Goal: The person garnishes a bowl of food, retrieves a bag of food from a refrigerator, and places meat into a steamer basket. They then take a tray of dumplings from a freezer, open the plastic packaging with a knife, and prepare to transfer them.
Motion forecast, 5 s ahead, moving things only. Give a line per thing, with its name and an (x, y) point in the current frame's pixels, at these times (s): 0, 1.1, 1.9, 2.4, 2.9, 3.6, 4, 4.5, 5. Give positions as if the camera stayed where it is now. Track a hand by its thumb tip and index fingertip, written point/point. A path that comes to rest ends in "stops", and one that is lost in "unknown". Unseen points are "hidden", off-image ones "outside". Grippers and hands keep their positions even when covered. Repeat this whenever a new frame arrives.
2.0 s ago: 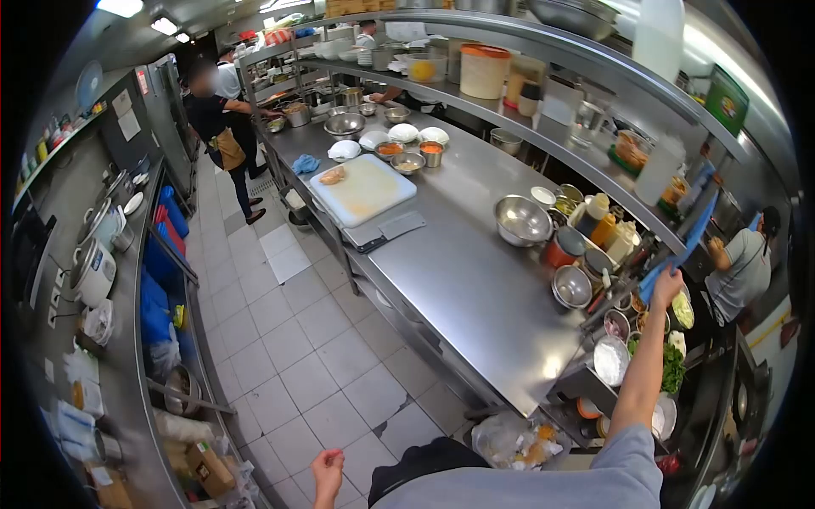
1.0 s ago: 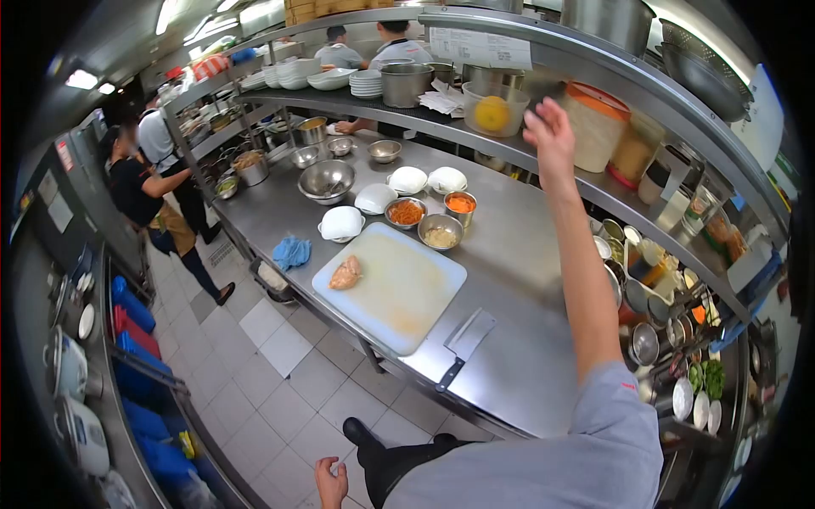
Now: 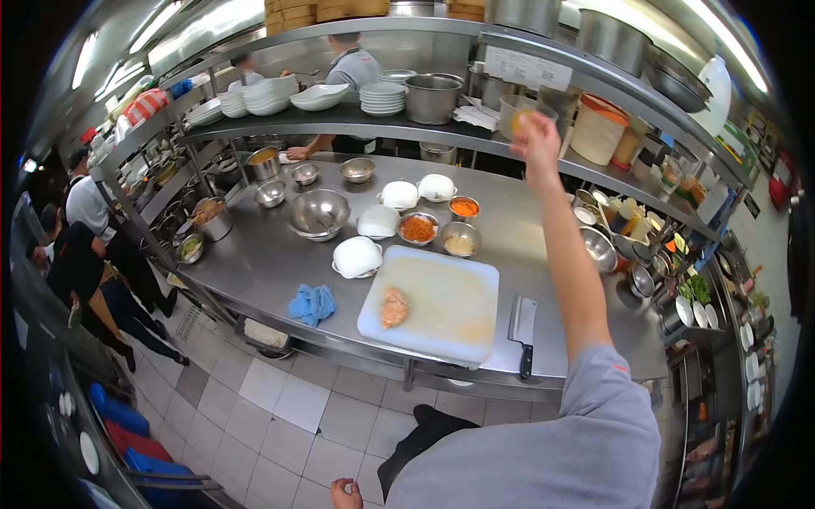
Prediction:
left hand: (355, 483)/(348, 478) (273, 468)/(273, 470) (150, 413)/(150, 417) (139, 422)/(141, 425) (104, 382)/(105, 384) (72, 343)/(73, 344) (84, 332)/(85, 332) (56, 285)/(55, 286) (46, 254)/(44, 256)
right hand: (520, 114)/(528, 113) (289, 282)/(281, 276) (156, 316)/(153, 313) (139, 309)/(139, 309) (139, 312)/(142, 312) (84, 298)/(86, 300) (53, 275)/(53, 276) (43, 274)/(42, 278) (50, 259)/(49, 264)

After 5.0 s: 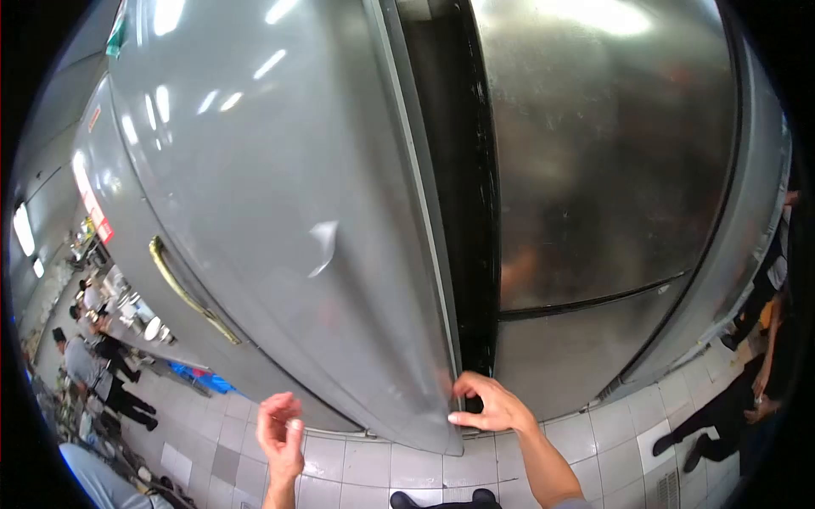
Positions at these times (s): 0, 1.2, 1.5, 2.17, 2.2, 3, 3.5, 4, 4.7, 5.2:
grey freezer door: (299, 229) (133, 331) (139, 326) (130, 337) (129, 337) (125, 328) (325, 224) (307, 260) hidden hidden
white plastic dumpling tray: hidden (205, 109) (195, 123) (190, 120) (197, 123) (479, 442) (467, 448) (303, 431) (178, 430) (153, 433)
white paper steamer liner: hidden hidden hidden hidden hidden hidden hidden hidden (177, 430) (153, 433)
clear plastic wrapper: hidden (204, 106) (194, 121) (190, 120) (197, 123) (479, 442) (467, 448) (303, 431) (178, 430) (153, 433)
left hand: (298, 418)/(286, 397) outside outside/(146, 506) outside outside (275, 500)/(260, 488) (378, 373)/(354, 344) (280, 419)/(293, 428) (184, 444)/(187, 448) (151, 442)/(153, 445)
right hand: (450, 417)/(458, 393) (211, 105)/(231, 63) (219, 110)/(206, 83) (185, 66)/(208, 31) (192, 67)/(215, 32) (476, 437)/(481, 412) (473, 446)/(478, 417) (313, 430)/(305, 412) (185, 411)/(177, 408) (156, 425)/(158, 427)

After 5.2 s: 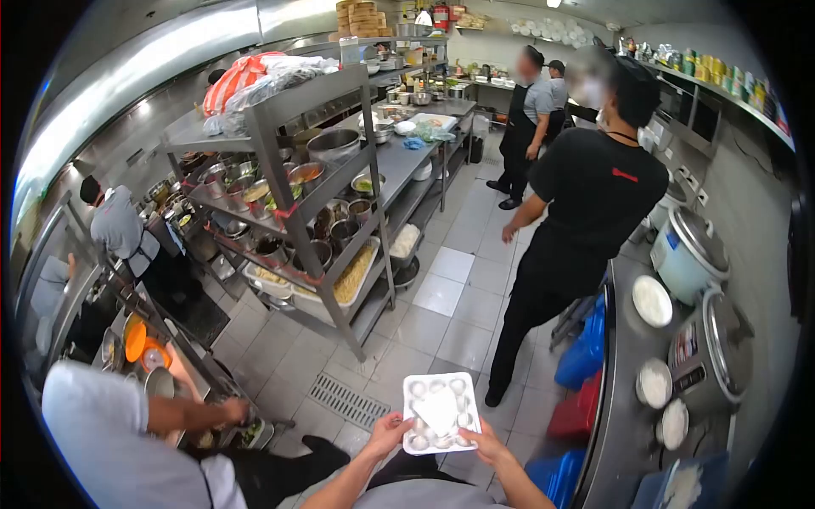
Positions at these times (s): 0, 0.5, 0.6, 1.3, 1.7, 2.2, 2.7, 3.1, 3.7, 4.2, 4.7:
white plastic dumpling tray: (441, 412) (479, 265) (477, 246) (487, 173) (492, 155) (475, 119) (467, 106) (449, 106) (442, 109) (443, 102) (443, 102)
round bamboo steamer basket: hidden hidden hidden hidden hidden hidden (401, 29) (433, 72) (437, 80) (435, 85) (432, 95)
round bamboo steamer basket: hidden hidden hidden hidden hidden hidden hidden hidden hidden (393, 14) (371, 13)
white paper steamer liner: (439, 411) (479, 266) (477, 246) (487, 173) (492, 154) (474, 118) (466, 106) (448, 106) (442, 109) (442, 103) (442, 103)
clear plastic wrapper: (441, 412) (479, 265) (477, 246) (487, 173) (492, 155) (475, 119) (467, 106) (449, 106) (442, 109) (443, 102) (443, 102)
left hand: (413, 418)/(411, 416) (466, 264)/(462, 262) (461, 243)/(459, 246) (448, 173)/(447, 172) (430, 68)/(430, 64) (396, 28)/(393, 22) (401, 28)/(397, 22) (433, 76)/(428, 74) (427, 79)/(425, 75) (387, 8)/(387, 2) outside
right hand: (457, 429)/(461, 411) (491, 280)/(495, 273) (487, 256)/(488, 255) (494, 181)/(497, 177) (497, 160)/(501, 158) (480, 123)/(482, 121) (473, 107)/(474, 108) (455, 104)/(453, 107) (448, 110)/(447, 107) (438, 108)/(433, 102) (439, 116)/(435, 114)

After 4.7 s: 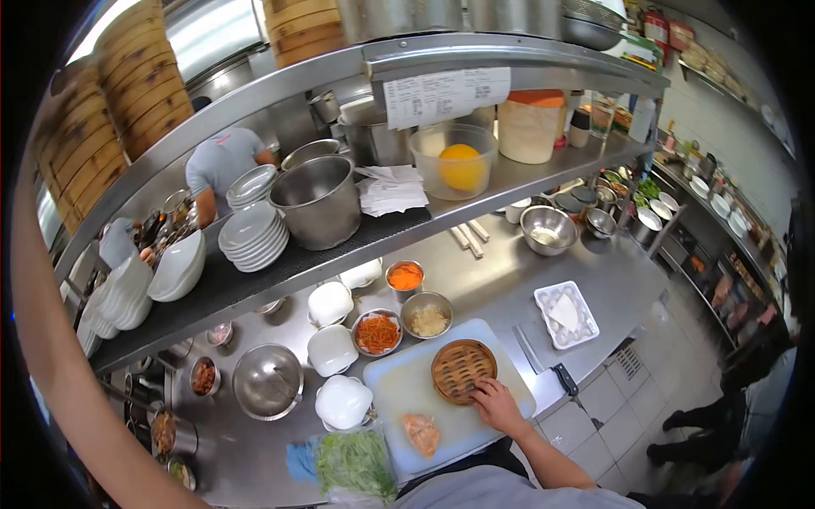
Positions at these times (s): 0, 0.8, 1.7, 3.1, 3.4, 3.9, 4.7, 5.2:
white plastic dumpling tray: (567, 314) (567, 314) (567, 314) (569, 318) (556, 344) (561, 352) (559, 346) (560, 345)
round bamboo steamer basket: (465, 372) (469, 364) (472, 345) (464, 348) stops
round bamboo steamer basket: (70, 102) (140, 273) (478, 416) (475, 408) stops
black-handled cleaver: (540, 356) (540, 356) (540, 356) (610, 306) (601, 309) (571, 321) (617, 308) (579, 301)
white paper steamer liner: (564, 312) (564, 312) (564, 312) (566, 317) (554, 344) (558, 353) (556, 346) (557, 345)
clear plastic wrapper: (567, 314) (567, 314) (567, 314) (568, 319) (555, 345) (559, 353) (557, 348) (557, 346)
right hand: (479, 402)/(473, 391) (488, 389)/(483, 381) (497, 363)/(490, 353) (628, 323)/(630, 318) (625, 316)/(625, 308) (599, 323)/(599, 318) (638, 313)/(640, 309) (593, 313)/(589, 304)

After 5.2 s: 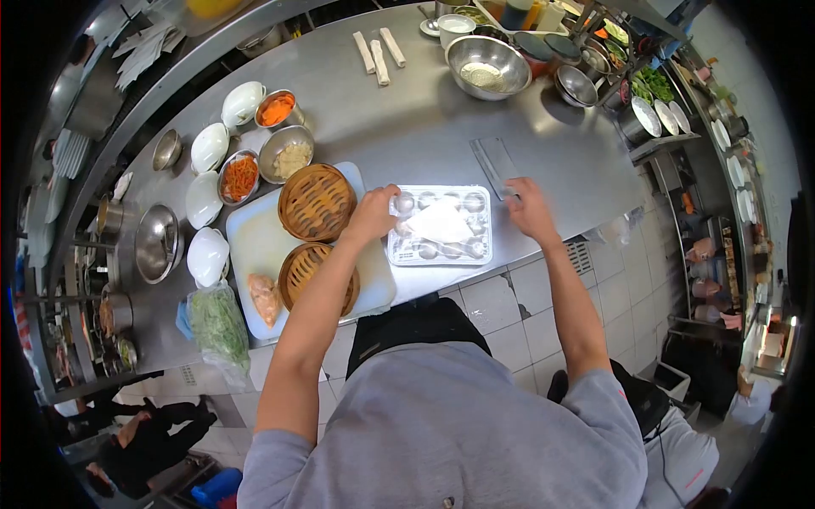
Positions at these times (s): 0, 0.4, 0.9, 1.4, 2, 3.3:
white plastic dumpling tray: (441, 225) (441, 231) (447, 250) (454, 229) (434, 213) (434, 213)
white paper steamer liner: (441, 223) (442, 227) (448, 248) (451, 233) (432, 206) (326, 212)
clear plastic wrapper: (441, 225) (443, 231) (448, 256) (462, 261) (461, 259) hidden
left hand: (391, 214)/(397, 191) (392, 220)/(394, 204) (396, 251)/(400, 248) (417, 284)/(421, 279) (434, 298)/(436, 285) (310, 234)/(310, 235)
right hand: (510, 196)/(508, 181) (485, 209)/(480, 195) (494, 233)/(493, 231) (471, 188)/(466, 183) (445, 185)/(437, 171) (373, 211)/(376, 186)

